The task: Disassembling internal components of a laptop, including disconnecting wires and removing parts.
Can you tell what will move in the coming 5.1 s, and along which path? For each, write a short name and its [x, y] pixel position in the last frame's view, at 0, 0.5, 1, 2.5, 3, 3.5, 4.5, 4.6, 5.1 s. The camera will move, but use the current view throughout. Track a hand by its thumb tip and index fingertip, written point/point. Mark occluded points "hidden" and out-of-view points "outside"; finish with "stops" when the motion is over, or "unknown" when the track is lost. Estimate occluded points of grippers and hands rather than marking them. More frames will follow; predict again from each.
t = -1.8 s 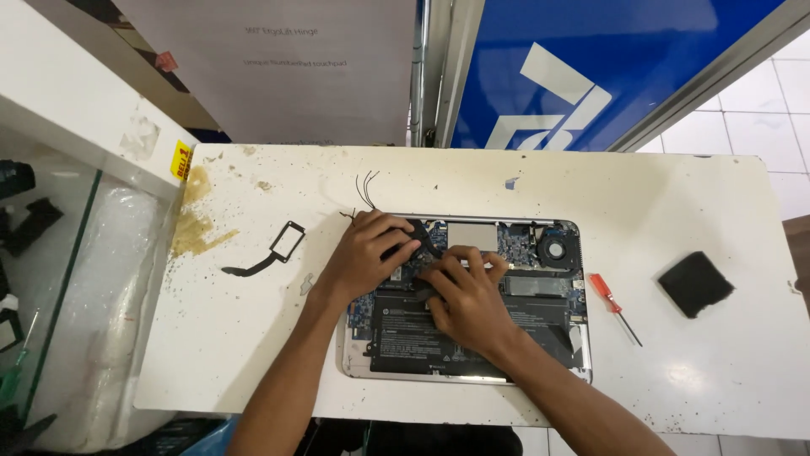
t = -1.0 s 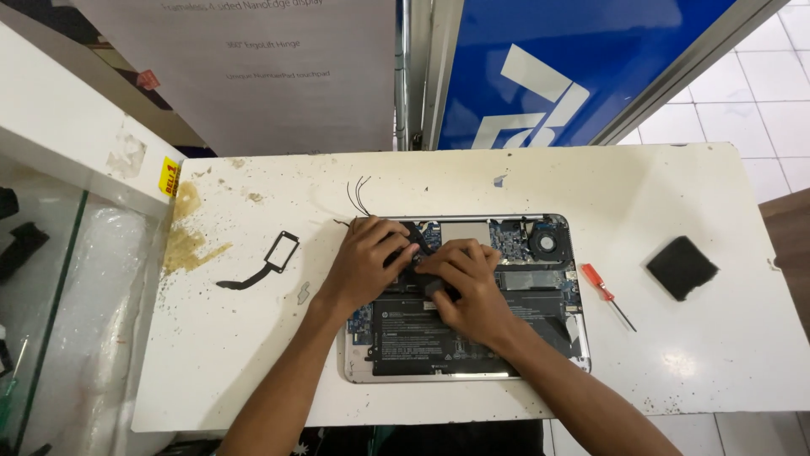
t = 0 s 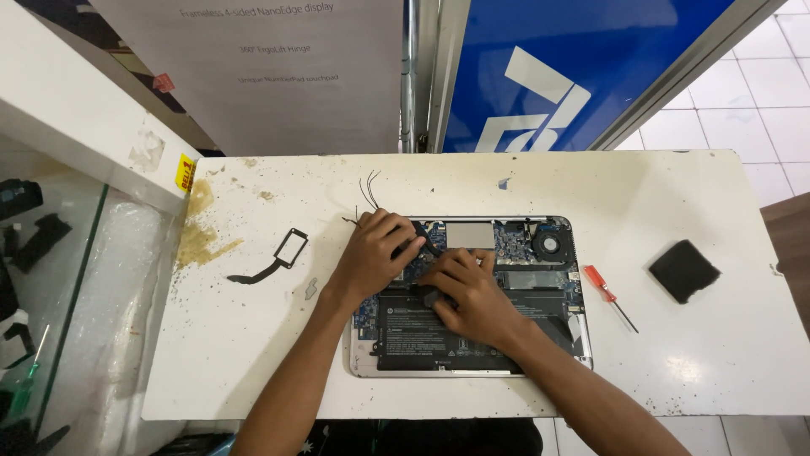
small black brush: [429, 295] [433, 299] [451, 288] [455, 293] [491, 296] [514, 295] [521, 292] [534, 292] [539, 295]
left hand: [425, 238]/[414, 243] [417, 240]/[411, 248] [422, 240]/[412, 245] [449, 239]/[451, 231] stops
right hand: [438, 290]/[424, 288] [440, 296]/[424, 290] [451, 286]/[446, 284] [452, 291]/[451, 291] [483, 288]/[477, 288] [504, 287]/[495, 284] [524, 294]/[507, 284] [540, 293]/[518, 279] [551, 300]/[530, 286]

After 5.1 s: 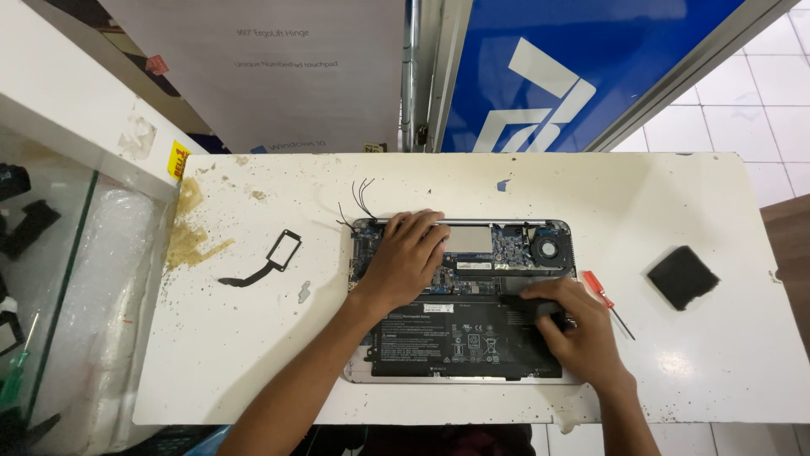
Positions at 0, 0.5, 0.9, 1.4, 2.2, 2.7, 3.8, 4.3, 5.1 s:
small black brush: [538, 307] [552, 296] [562, 305] [563, 311] [582, 305] [589, 294] [595, 289] [589, 311] [590, 320]
right hand: [550, 311]/[530, 297] [560, 303]/[541, 289] [564, 308]/[546, 298] [567, 315]/[548, 305] [589, 318]/[564, 303] [594, 303]/[571, 288] [600, 295]/[578, 284] [601, 316]/[580, 301] [594, 325]/[577, 313]

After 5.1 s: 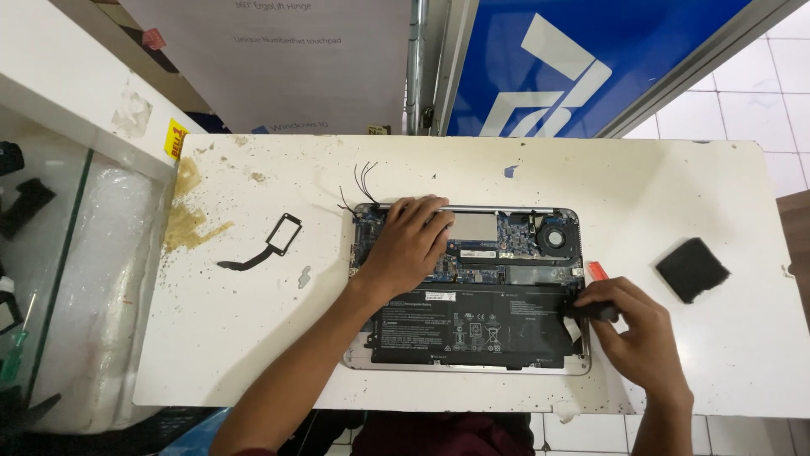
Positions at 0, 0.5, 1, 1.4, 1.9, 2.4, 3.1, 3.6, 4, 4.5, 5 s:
small black brush: [596, 310] [602, 296] [605, 282] [597, 283] [609, 270] [594, 273] [583, 271] [587, 268] [592, 265] [586, 270] [584, 273]
right hand: [600, 315]/[583, 302] [604, 309]/[584, 291] [610, 289]/[589, 277] [606, 296]/[580, 279] [606, 276]/[593, 265] [600, 281]/[582, 266] [584, 277]/[567, 266] [588, 270]/[573, 263] [599, 278]/[575, 262] stops

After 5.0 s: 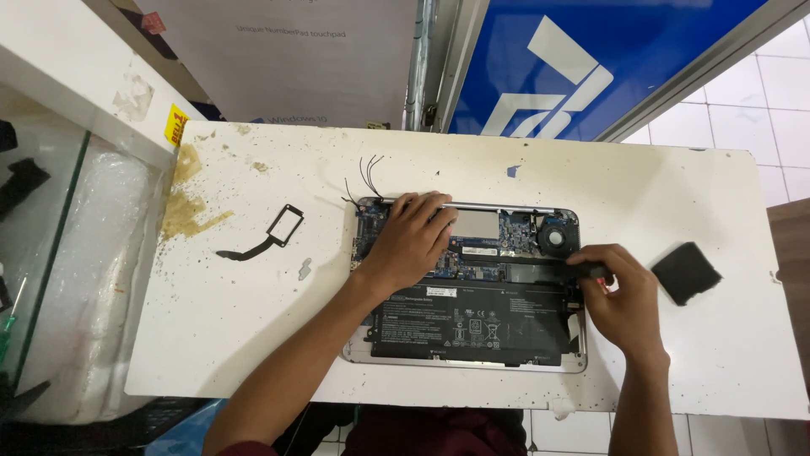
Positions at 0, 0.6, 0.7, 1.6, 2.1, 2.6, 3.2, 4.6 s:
small black brush: [585, 271] [579, 271] [580, 270] [574, 266] [588, 255] [596, 252] [599, 248] [573, 252]
right hand: [593, 279]/[571, 264] [591, 283]/[565, 266] [596, 276]/[572, 260] [592, 273]/[566, 256] [599, 267]/[573, 250] [603, 261]/[579, 248] [607, 257]/[583, 243] [591, 253]/[565, 239]

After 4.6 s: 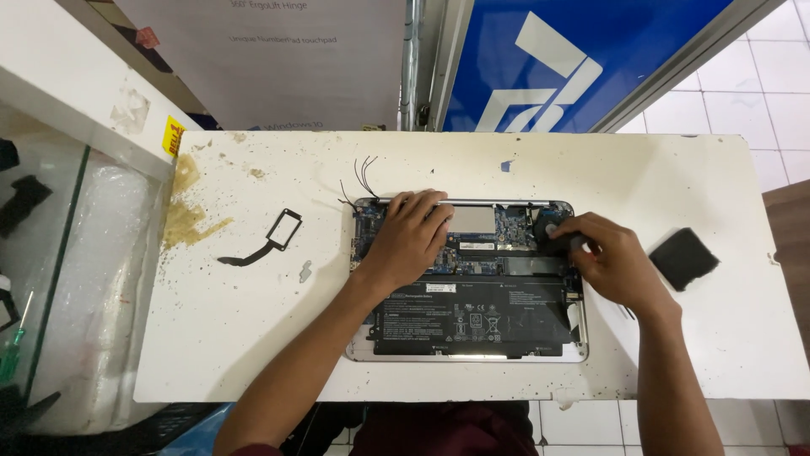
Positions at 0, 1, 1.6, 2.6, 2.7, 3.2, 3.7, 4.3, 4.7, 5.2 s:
small black brush: [568, 243] [596, 201] [579, 225] [579, 220] [567, 226] [584, 216] [584, 224] [583, 225] [583, 225] [573, 229]
left hand: [447, 225]/[449, 217] [448, 226]/[451, 217] [448, 225]/[450, 216] [449, 229]/[455, 220] [457, 242]/[463, 233] [479, 271]/[488, 253] [484, 268]/[466, 227] [483, 270]/[469, 230] [483, 265]/[461, 224] [479, 262]/[456, 222]
right hand: [585, 243]/[559, 231] [597, 206]/[577, 195] [598, 235]/[559, 226] [581, 216]/[561, 214] [574, 221]/[554, 220] [586, 213]/[566, 212] [587, 216]/[567, 216] [584, 218]/[567, 217] [584, 218]/[568, 216] [577, 221]/[560, 221]

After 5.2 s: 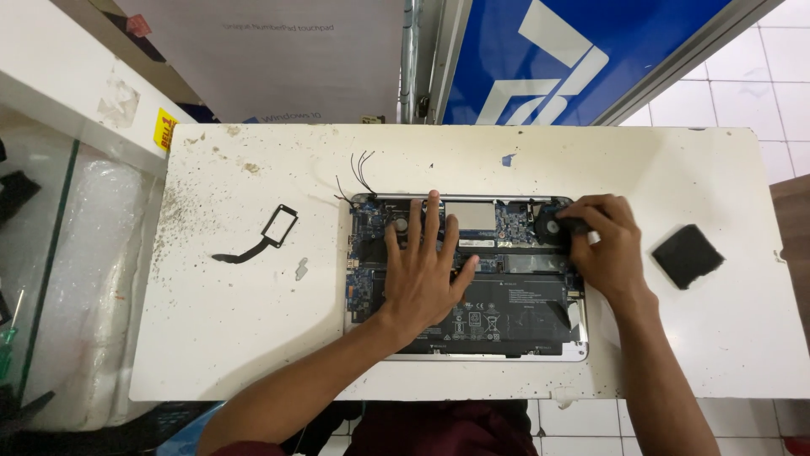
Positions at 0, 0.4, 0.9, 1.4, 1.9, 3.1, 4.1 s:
small black brush: [573, 225] [597, 213] [569, 229] [564, 238] [586, 222] [570, 236] [598, 221]
right hand: [578, 217]/[560, 217] [596, 208]/[577, 208] [553, 224]/[556, 221] [549, 227]/[550, 225] [571, 222]/[573, 214] [556, 222]/[557, 221] [581, 216]/[581, 213]

